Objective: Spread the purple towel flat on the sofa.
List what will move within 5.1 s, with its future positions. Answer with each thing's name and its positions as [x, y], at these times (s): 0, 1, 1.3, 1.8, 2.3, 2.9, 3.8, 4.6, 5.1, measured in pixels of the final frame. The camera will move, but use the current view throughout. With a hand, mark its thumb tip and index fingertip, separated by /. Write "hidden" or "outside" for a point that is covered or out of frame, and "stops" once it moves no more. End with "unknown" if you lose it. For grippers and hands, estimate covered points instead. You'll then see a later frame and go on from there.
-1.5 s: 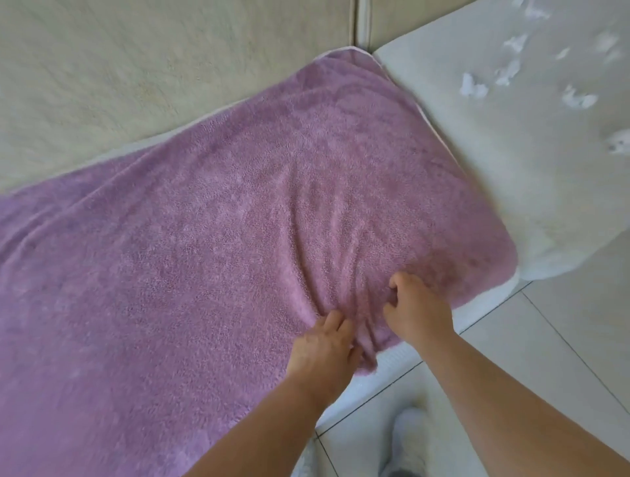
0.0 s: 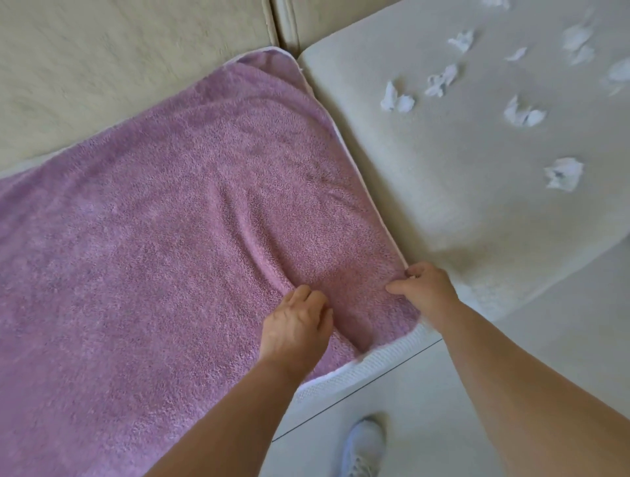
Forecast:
purple towel: [177, 270] [193, 241] [186, 226] [210, 205] [209, 174] [218, 150] [190, 161] [175, 151] [192, 169]
left hand: [329, 305]/[323, 310] [314, 254]/[297, 220] [299, 228]/[283, 198] [330, 179]/[324, 148] [322, 139]/[307, 114] [286, 85]/[274, 64] [168, 96]/[169, 104] [104, 70]/[101, 61] [173, 118]/[155, 105]
right hand: [382, 289]/[402, 272] [338, 254]/[336, 232] [308, 234]/[314, 215] [344, 153]/[355, 153] [334, 120]/[333, 130] [299, 73]/[306, 79] [220, 71]/[205, 68] [204, 47]/[204, 33] [232, 76]/[253, 56]

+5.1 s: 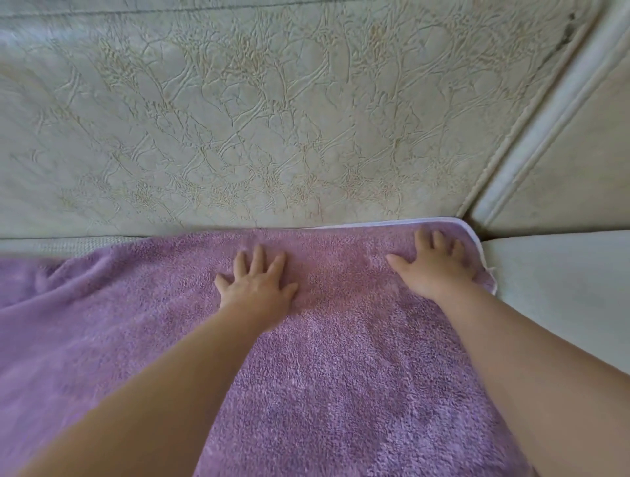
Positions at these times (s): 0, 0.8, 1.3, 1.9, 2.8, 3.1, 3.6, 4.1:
purple towel: [285, 354] [257, 426] outside outside outside outside outside outside
left hand: [294, 278]/[280, 245] outside/[469, 436] outside outside outside outside outside outside
right hand: [390, 252]/[424, 229] outside/[510, 459] outside outside outside outside outside outside/[0, 344]

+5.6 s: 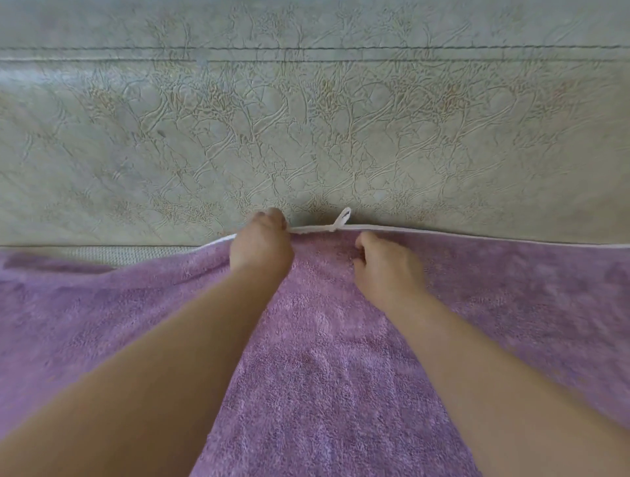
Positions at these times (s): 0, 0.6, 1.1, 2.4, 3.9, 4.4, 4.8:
purple towel: [320, 354] [321, 356] [323, 359] [123, 352] [97, 350] [53, 395] outside
left hand: [279, 230]/[277, 221] [276, 282]/[254, 250] [264, 285]/[246, 254] outside outside outside outside
right hand: [356, 253]/[358, 245] [340, 292]/[364, 250] [257, 354]/[267, 287] [168, 314]/[189, 294] [14, 333]/[29, 291] outside outside

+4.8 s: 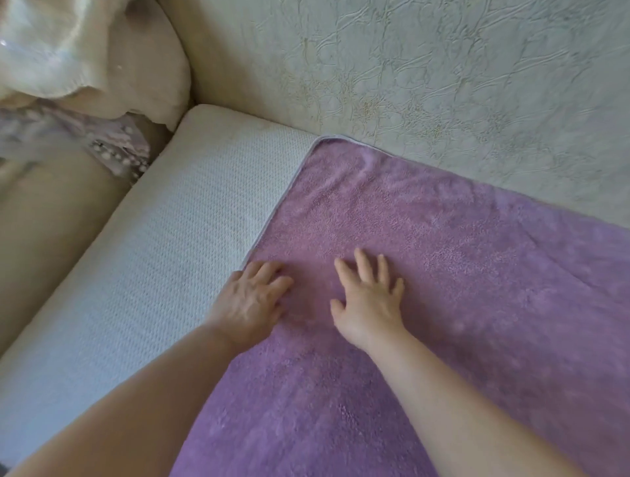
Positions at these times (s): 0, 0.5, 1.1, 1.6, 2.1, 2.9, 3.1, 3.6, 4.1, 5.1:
purple towel: [418, 320] [439, 378] [439, 458] outside outside outside outside outside outside outside
left hand: [276, 310]/[282, 284] [262, 388]/[257, 358] outside outside outside outside outside outside outside outside
right hand: [332, 296]/[335, 255] [331, 372]/[326, 322] outside/[282, 435] outside outside outside outside outside outside outside

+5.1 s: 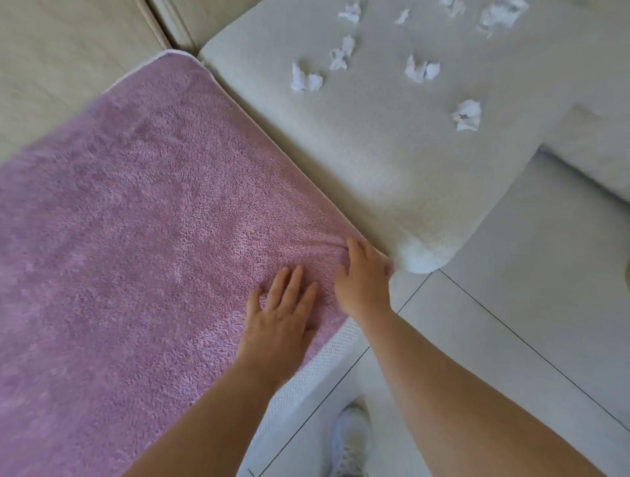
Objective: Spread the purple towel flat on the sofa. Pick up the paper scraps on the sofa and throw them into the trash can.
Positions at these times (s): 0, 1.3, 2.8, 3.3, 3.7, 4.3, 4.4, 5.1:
purple towel: [157, 261] [170, 257] [140, 286] [164, 251] [159, 241] stops
rounded white paper scrap: [468, 115] [468, 115] [468, 115] [468, 115] [432, 107] [378, 95] [360, 90] hidden
curled white paper scrap: [421, 70] [421, 70] [421, 70] [421, 70] [421, 70] [420, 71] [415, 89] [411, 60]
left hand: [316, 325]/[310, 290] [267, 238]/[240, 229] [275, 206]/[205, 174] [330, 204]/[317, 182] [493, 151]/[482, 112] [381, 88]/[377, 92] [365, 77]/[353, 88] [338, 44]/[338, 58]
right hand: [344, 261]/[352, 235] [279, 200]/[295, 176] [256, 170]/[252, 155] [360, 157]/[342, 151] [507, 84]/[491, 83] [448, 68]/[424, 32] [429, 73]/[403, 43] [403, 32]/[408, 34]

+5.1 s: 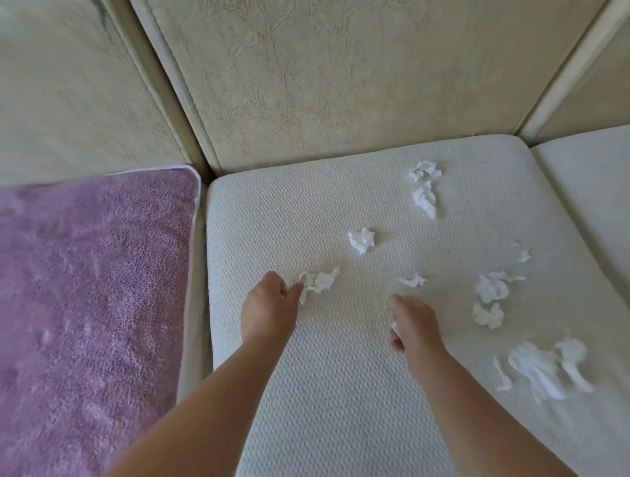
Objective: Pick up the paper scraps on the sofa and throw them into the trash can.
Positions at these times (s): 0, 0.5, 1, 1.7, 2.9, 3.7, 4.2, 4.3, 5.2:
curled white paper scrap: [396, 328] [422, 293] hidden hidden hidden hidden hidden hidden hidden
twisted white paper scrap: [318, 281] [345, 250] hidden hidden hidden hidden hidden hidden hidden
small white paper shred: [412, 281] [425, 254] hidden hidden hidden hidden hidden hidden hidden
long crumpled paper scrap: [425, 188] [425, 188] [424, 186] [433, 201] [520, 264] [549, 281] [582, 342] [599, 342] hidden
ragged white paper scrap: [490, 299] [490, 299] [490, 299] [490, 299] [478, 307] [479, 308] [477, 309] [498, 323] hidden
large white paper scrap: [544, 368] [544, 368] [544, 368] [544, 368] [544, 368] [544, 368] [544, 368] [549, 364] [499, 373]
left hand: [296, 280]/[285, 295] [350, 250]/[346, 238] [372, 237]/[369, 238] [372, 248]/[367, 243] [488, 302]/[458, 291] [473, 289]/[476, 289] [476, 311]/[484, 312] [492, 322]/[504, 321] [469, 320]/[459, 335]
right hand: [391, 304]/[392, 313] [425, 260]/[428, 272] [420, 200]/[430, 189] [435, 190]/[429, 197] [515, 263]/[519, 256] [552, 270]/[554, 281] [573, 336]/[578, 343] [588, 334]/[587, 335] [501, 370]/[498, 356]

